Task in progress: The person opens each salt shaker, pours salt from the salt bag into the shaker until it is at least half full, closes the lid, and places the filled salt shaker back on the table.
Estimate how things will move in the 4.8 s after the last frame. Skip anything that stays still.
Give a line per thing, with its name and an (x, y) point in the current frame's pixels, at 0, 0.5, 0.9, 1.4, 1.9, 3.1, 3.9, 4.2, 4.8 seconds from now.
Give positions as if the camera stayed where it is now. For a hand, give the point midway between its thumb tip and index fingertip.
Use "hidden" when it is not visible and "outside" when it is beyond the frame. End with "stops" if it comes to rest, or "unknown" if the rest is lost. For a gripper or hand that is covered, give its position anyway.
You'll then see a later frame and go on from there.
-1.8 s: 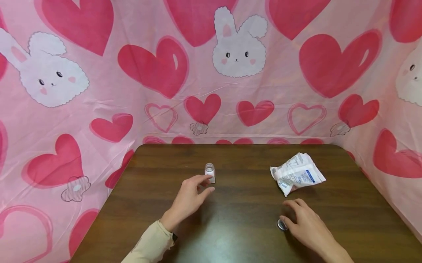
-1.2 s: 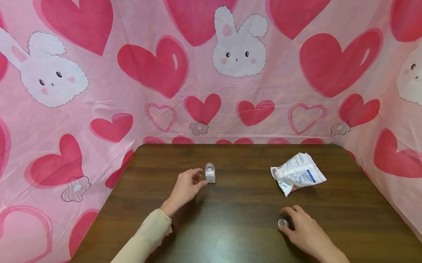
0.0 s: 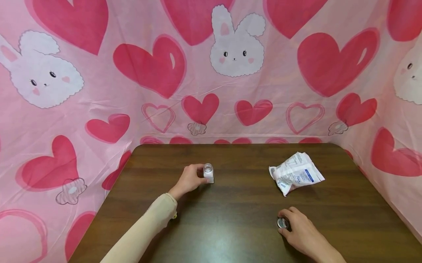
round metal shaker lid: (282, 224) (279, 221) (278, 220) (277, 219) (277, 218) (274, 209) (264, 195) (261, 191) (256, 188)
right hand: (279, 229) (277, 226) (276, 225) (275, 224) (275, 223) (272, 213) (262, 198) (259, 195) (254, 191)

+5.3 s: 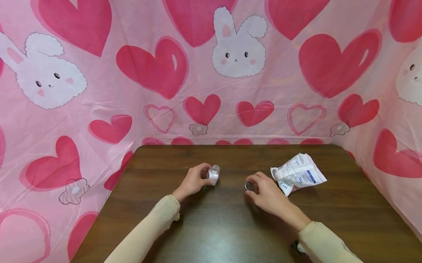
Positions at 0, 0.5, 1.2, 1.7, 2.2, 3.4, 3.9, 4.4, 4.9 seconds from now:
round metal shaker lid: (249, 186) (241, 182) (233, 175) (224, 169) (217, 169) stops
right hand: (247, 189) (237, 185) (230, 177) (222, 172) (216, 171) (215, 170) stops

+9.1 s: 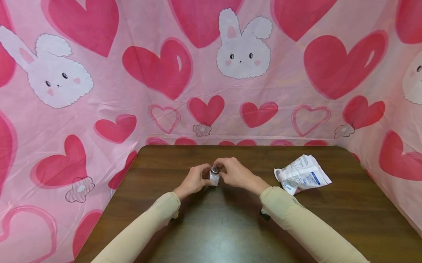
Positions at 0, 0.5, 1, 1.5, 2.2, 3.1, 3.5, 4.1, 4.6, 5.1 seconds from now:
right hand: (216, 172) (215, 173) (214, 172) (214, 171) (212, 172) (212, 173) (212, 173) (211, 172) (216, 171) (232, 176)

